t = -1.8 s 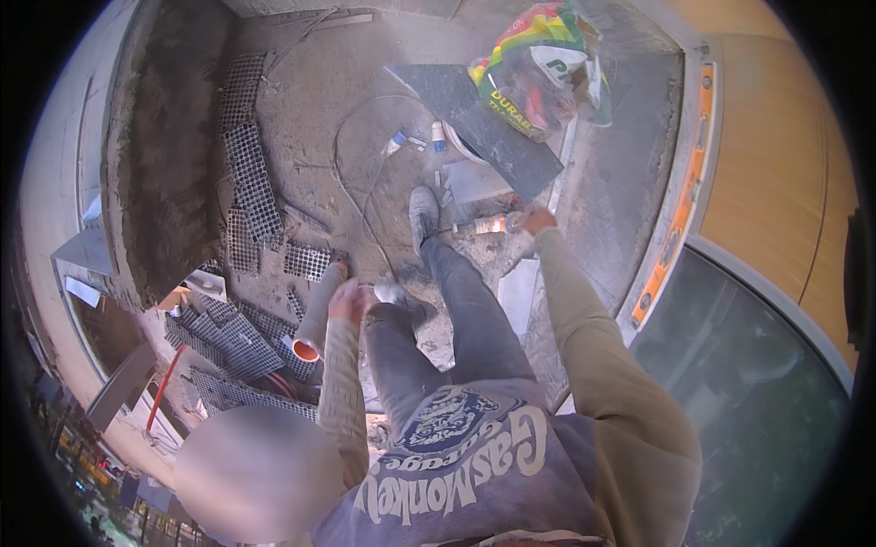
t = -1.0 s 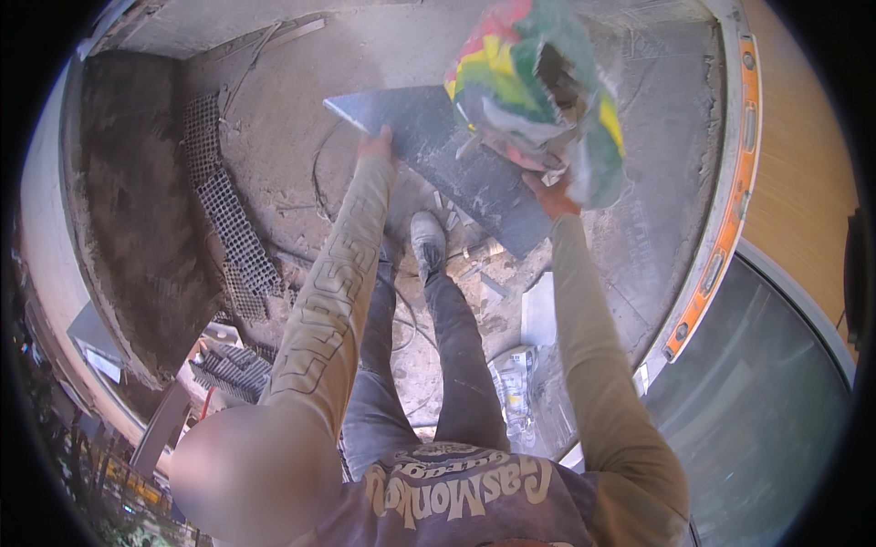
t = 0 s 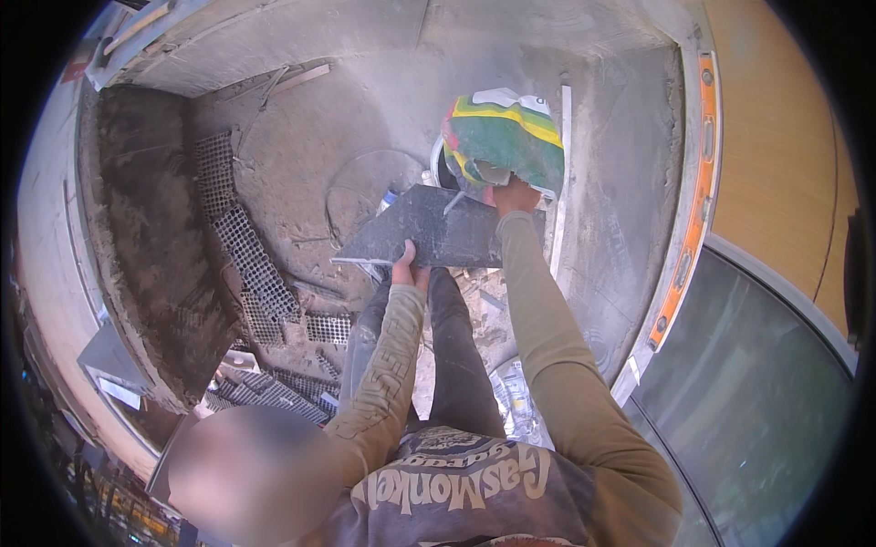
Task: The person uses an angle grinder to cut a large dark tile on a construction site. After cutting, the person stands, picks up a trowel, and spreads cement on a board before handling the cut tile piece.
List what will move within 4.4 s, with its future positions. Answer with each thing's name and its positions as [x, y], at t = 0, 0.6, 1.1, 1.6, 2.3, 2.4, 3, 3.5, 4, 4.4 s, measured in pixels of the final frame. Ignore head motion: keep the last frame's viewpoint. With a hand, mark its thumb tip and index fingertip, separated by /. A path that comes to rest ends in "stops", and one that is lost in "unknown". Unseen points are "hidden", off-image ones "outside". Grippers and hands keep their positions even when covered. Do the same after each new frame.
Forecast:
dark mitred tile: [438, 230] [325, 278] [189, 337] [97, 350] [75, 242] [83, 244] [110, 165] [113, 151] stops
green, yellow and red cement bag: [502, 144] [512, 155] [590, 91] [505, 70] stops
left hand: [408, 239]/[412, 233] [272, 324]/[274, 306] [171, 385]/[168, 380] [83, 403]/[83, 385] [142, 350]/[156, 356] [167, 363]/[187, 359] [109, 276]/[118, 269] [110, 248]/[115, 247] [99, 238]/[107, 239] [104, 243]/[115, 242]
right hand: [497, 170]/[514, 158] [561, 138]/[559, 131] [654, 57]/[648, 51] [188, 264]/[183, 179] [54, 211]/[73, 210] [64, 206]/[81, 212] [85, 136]/[106, 146] [86, 120]/[108, 123] [96, 117]/[119, 118] [102, 108]/[119, 113]

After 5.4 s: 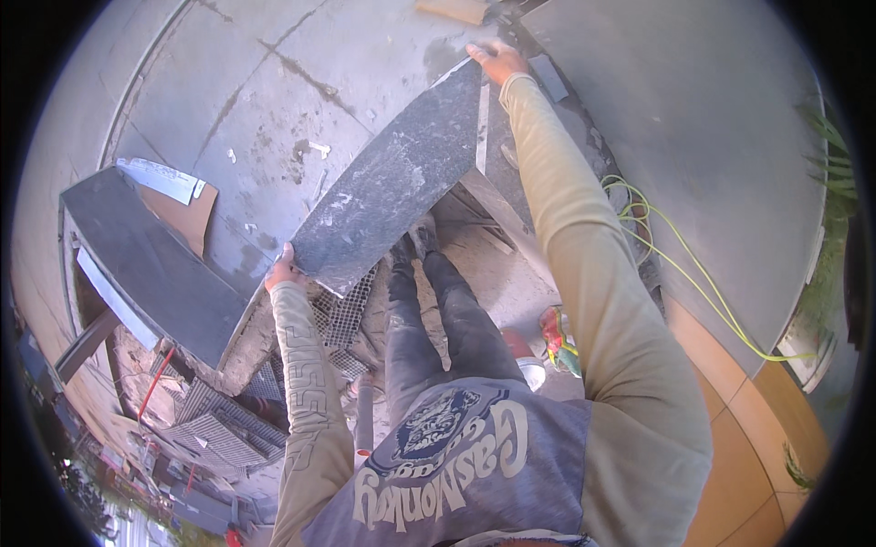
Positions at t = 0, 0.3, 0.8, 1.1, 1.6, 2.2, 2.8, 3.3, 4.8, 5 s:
dark mitred tile: [394, 181] [393, 181] [383, 189] [387, 197] [389, 188] [401, 174] [393, 177] [378, 198] [373, 196] [385, 187]
left hand: [286, 242]/[289, 248] [283, 249]/[287, 253] [303, 269]/[304, 278] [326, 272]/[335, 279] [315, 267]/[327, 281] [307, 267]/[325, 272] [305, 265]/[323, 274] [314, 264]/[329, 271] [309, 269]/[337, 264] [302, 265]/[328, 257]
right hand: [475, 46]/[486, 44] [465, 50]/[473, 49] [477, 49]/[485, 47] [480, 45]/[485, 43] [475, 51]/[481, 49] [471, 55]/[471, 48] [470, 55]/[475, 48] [465, 65]/[493, 48] [469, 64]/[498, 47] [474, 131]/[500, 129]

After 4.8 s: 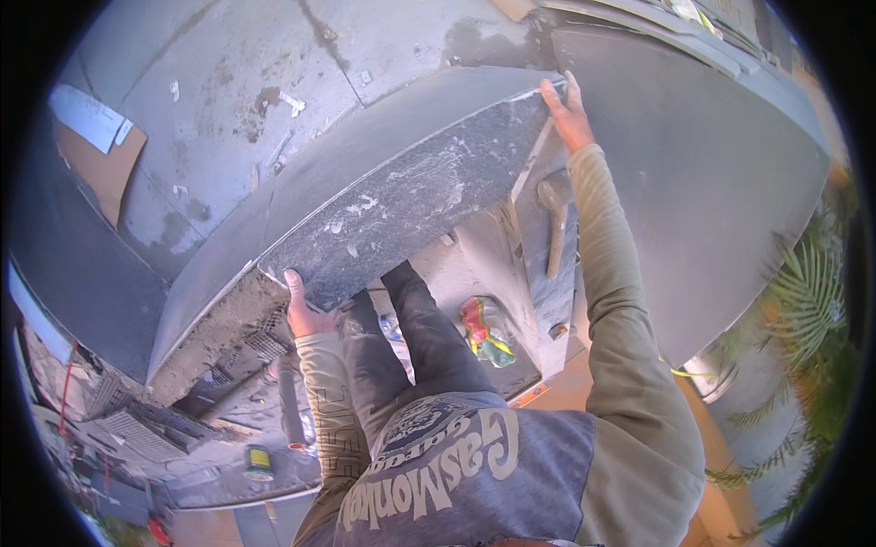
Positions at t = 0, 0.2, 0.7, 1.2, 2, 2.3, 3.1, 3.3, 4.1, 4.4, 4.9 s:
dark mitred tile: [407, 202] [411, 189] [406, 192] [408, 301] [407, 276] [426, 242] [416, 228] stops
left hand: [286, 273]/[313, 263] [284, 271]/[307, 255] [271, 297]/[266, 272] [264, 328]/[266, 304] [365, 238]/[353, 237] [402, 196]/[393, 198] [387, 251]/[383, 249] [348, 311]/[350, 303] [295, 455]/[285, 445] [268, 500]/[254, 492] [204, 476]/[199, 478]
right hand: [544, 85]/[567, 75] [533, 161]/[550, 163] [497, 190]/[470, 182] [503, 302]/[469, 282] [442, 305]/[427, 300] [443, 279]/[433, 273] [427, 281]/[418, 273] [423, 312]/[419, 312] [453, 326]/[452, 327] [459, 339]/[456, 338] [443, 335]/[441, 335]

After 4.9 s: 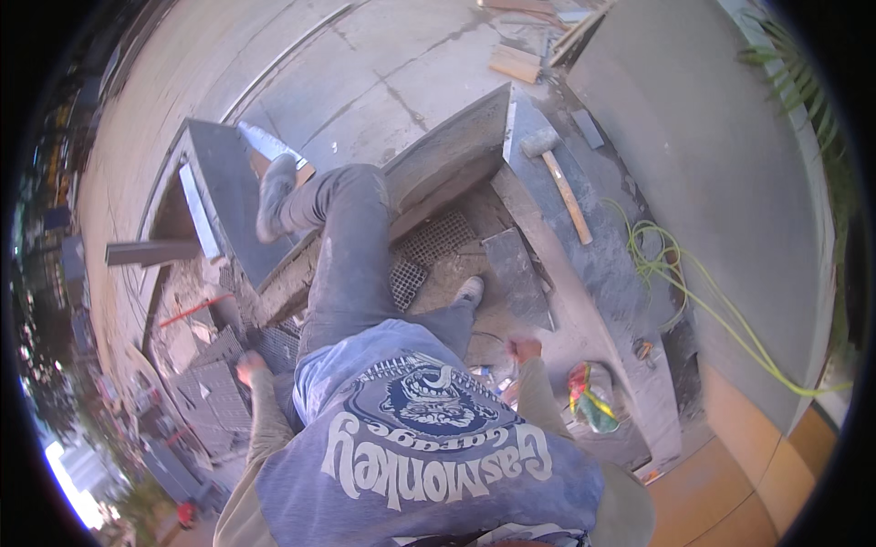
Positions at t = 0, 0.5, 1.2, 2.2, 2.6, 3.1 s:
left hand: [252, 350]/[248, 356] [277, 72]/[278, 75] [289, 67]/[305, 62] [350, 79]/[356, 81] [389, 128]/[398, 129] [387, 177]/[391, 181]
right hand: [510, 334]/[508, 334] [506, 289]/[505, 290] [369, 194]/[375, 198] [289, 191]/[295, 192] [309, 125]/[313, 126] [347, 168]/[352, 172]

